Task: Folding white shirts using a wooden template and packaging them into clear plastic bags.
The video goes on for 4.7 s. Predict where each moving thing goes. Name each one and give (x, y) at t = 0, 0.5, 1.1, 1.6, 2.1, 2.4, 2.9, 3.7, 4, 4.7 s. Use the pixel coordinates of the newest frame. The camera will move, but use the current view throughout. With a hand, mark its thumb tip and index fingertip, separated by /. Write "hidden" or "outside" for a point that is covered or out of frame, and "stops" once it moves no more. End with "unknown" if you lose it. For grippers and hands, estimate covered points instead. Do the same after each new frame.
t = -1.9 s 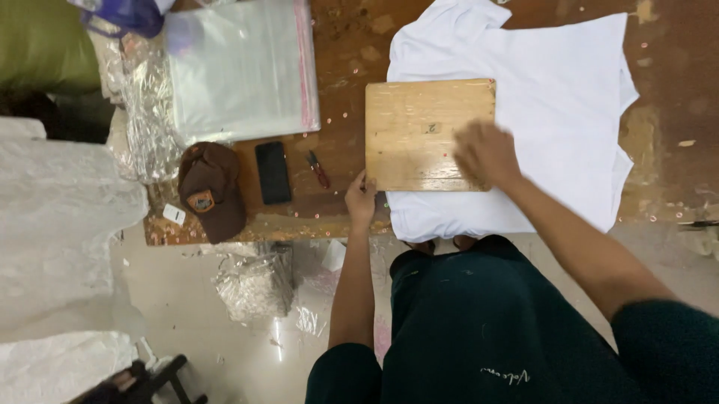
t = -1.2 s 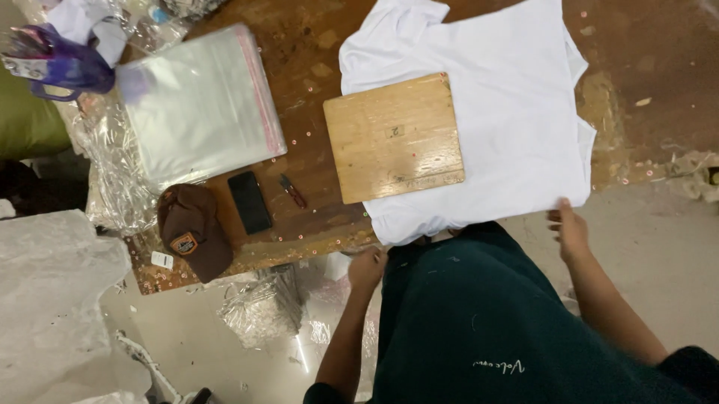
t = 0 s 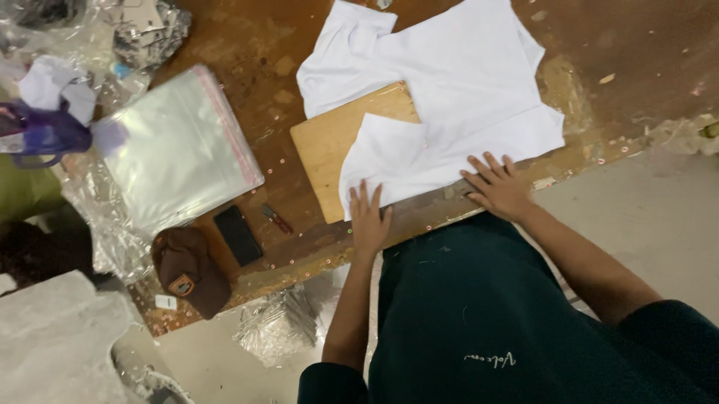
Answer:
wooden folding board: (343, 140) (343, 140) (343, 140) (343, 140) (343, 140) (343, 140) (343, 140) (343, 140) (323, 156) (432, 197)
white shirt: (444, 118) (403, 21) outside (412, 117) (417, 126) (423, 114) (418, 123) (299, 203) (316, 206) (335, 193)
left hand: (392, 208)/(380, 185) (338, 127)/(327, 120) (314, 61)/(308, 70) (343, 165)/(347, 166) (370, 154)/(359, 133) (466, 166)/(455, 135) (518, 136)/(520, 113) (349, 225)/(347, 228) (332, 216)/(326, 221) (364, 236)/(355, 224)
right hand: (469, 194)/(463, 171) (485, 86)/(499, 60) (464, 8)/(461, 10) (506, 90)/(507, 85) (477, 94)/(494, 67) (505, 59)/(509, 36) (508, 41)/(511, 36) (337, 120)/(321, 106) (365, 127)/(369, 115) (436, 143)/(434, 128)

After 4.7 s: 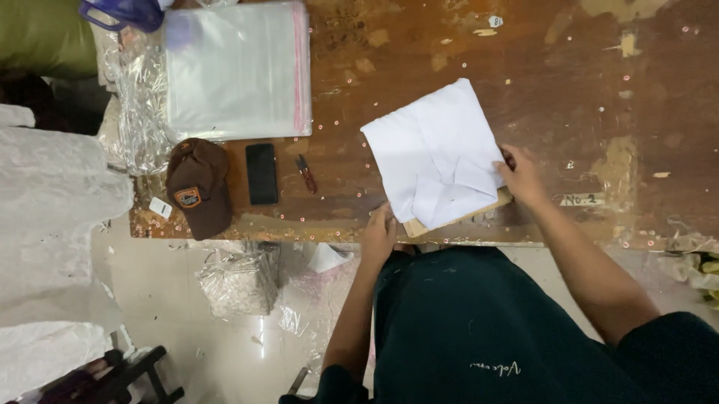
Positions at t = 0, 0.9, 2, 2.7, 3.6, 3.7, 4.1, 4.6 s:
wooden folding board: (461, 215) (464, 213) (604, 184) (612, 144) stops
white shirt: (435, 155) (439, 148) (443, 137) (440, 140) (421, 146) (425, 140) (412, 137) (409, 132)
left hand: (395, 221)/(390, 206) (394, 175)/(388, 159) (465, 199)/(467, 173) (469, 194)/(467, 174) (411, 180)/(398, 156) (423, 179)/(419, 155) (328, 113)/(330, 110) (284, 95)/(285, 97)
right hand: (498, 165)/(501, 152) (485, 217)/(478, 215) (641, 250)/(629, 254) (532, 98)/(530, 100) (435, 158)/(433, 151) (417, 155)/(424, 154) (411, 141)/(422, 145) (408, 136)/(419, 143)

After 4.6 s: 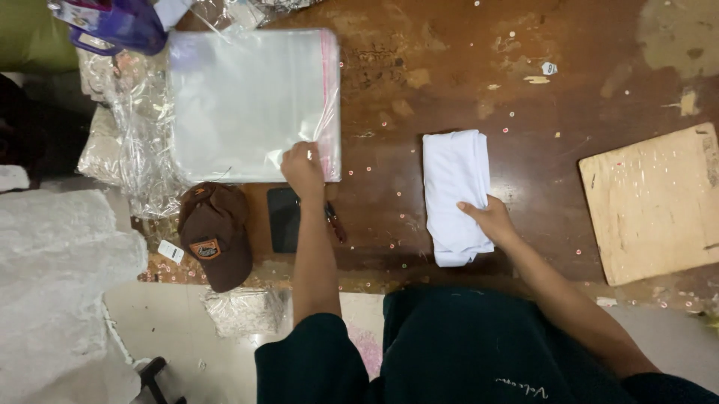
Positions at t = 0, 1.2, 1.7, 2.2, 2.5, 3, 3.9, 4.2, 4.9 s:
white shirt: (457, 196) (578, 267) (515, 241) (493, 201) (475, 215) (470, 224) (536, 221) (512, 224) (506, 188)
clear plastic bag: (256, 110) (438, 196) (485, 194) (503, 222) (479, 227) (460, 216) (529, 202) (507, 210) (501, 198)
left hand: (316, 148)/(317, 150) (498, 224)/(502, 205) (545, 288)/(558, 275) (574, 358)/(603, 350) (551, 351)/(568, 317) (477, 289)/(463, 267) (553, 274)/(551, 246) (476, 285)/(457, 264) (452, 278)/(437, 249)
right hand: (458, 203)/(467, 207) (574, 289)/(582, 286) (521, 283)/(526, 270) (497, 241)/(506, 231) (488, 251)/(497, 222) (458, 288)/(450, 263) (509, 273)/(492, 248) (531, 288)/(526, 285) (531, 280)/(553, 251)

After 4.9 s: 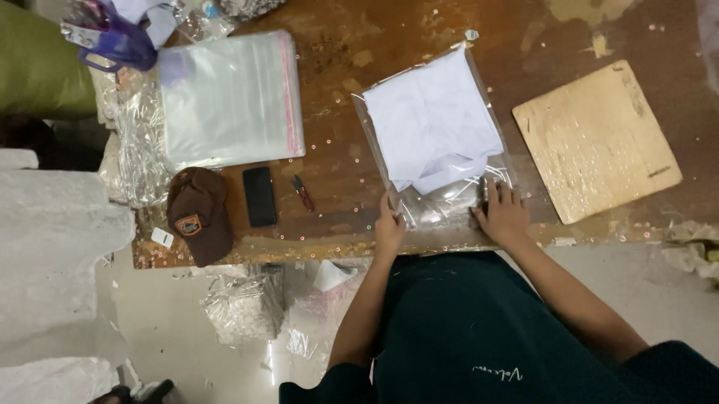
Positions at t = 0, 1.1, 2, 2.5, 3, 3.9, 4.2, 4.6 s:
white shirt: (433, 121) (427, 118) (427, 122) (427, 122) (427, 122) (424, 141) (424, 138) (433, 138)
left hand: (403, 217)/(387, 192) (419, 191)/(421, 173) (402, 217)/(377, 199) (402, 206)/(404, 208) (371, 200)/(377, 206) (379, 195)/(367, 191) (386, 187)/(383, 185) (458, 187)/(466, 168)
right hand: (475, 209)/(491, 180) (424, 171)/(433, 153) (419, 209)/(423, 189) (404, 229)/(406, 226) (690, 211)/(678, 229) (485, 183)/(494, 177) (450, 210)/(459, 177) (451, 198)/(448, 199)

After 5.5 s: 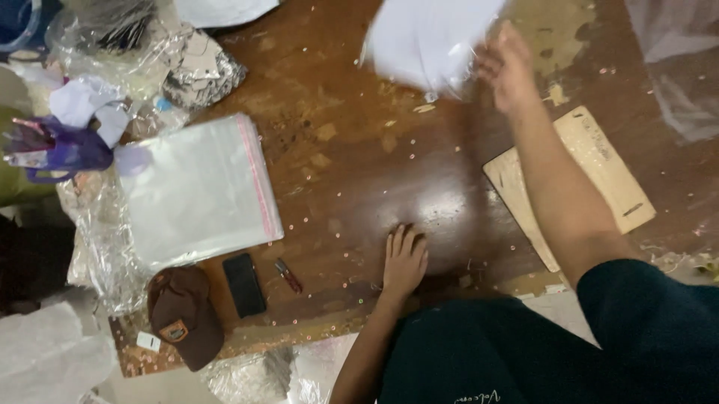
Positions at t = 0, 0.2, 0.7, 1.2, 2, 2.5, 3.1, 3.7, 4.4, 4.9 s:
white shirt: hidden hidden hidden hidden outside outside outside outside (582, 288) (580, 231)
left hand: (425, 252)/(426, 239) (430, 257)/(430, 240) (452, 292)/(455, 268) outside outside outside outside outside (397, 312)/(379, 302) (426, 224)/(415, 203)
right hand: (501, 36)/(505, 22) (503, 82)/(508, 69) (484, 306)/(481, 296) outside outside outside outside outside (460, 245)/(466, 222) (502, 197)/(515, 174)

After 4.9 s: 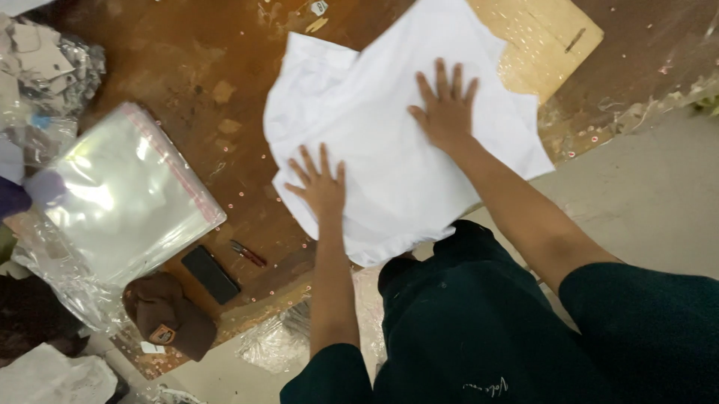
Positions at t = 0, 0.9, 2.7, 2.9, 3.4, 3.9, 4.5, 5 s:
wooden folding board: (534, 34) (534, 34) hidden (391, 87) (318, 190) (321, 183) stops
white shirt: (404, 135) (398, 131) (292, 279) (292, 279) (292, 279) (292, 279) (352, 210) (363, 203)
left hand: (340, 163)/(321, 145) (354, 191)/(328, 176) (357, 210)/(343, 194) (304, 245)/(294, 234) (283, 252)/(270, 243) (285, 248)/(270, 242) (373, 279)/(373, 264) (359, 268)/(369, 261)
right hand: (408, 107)/(418, 75) (565, 141)/(598, 114) unknown

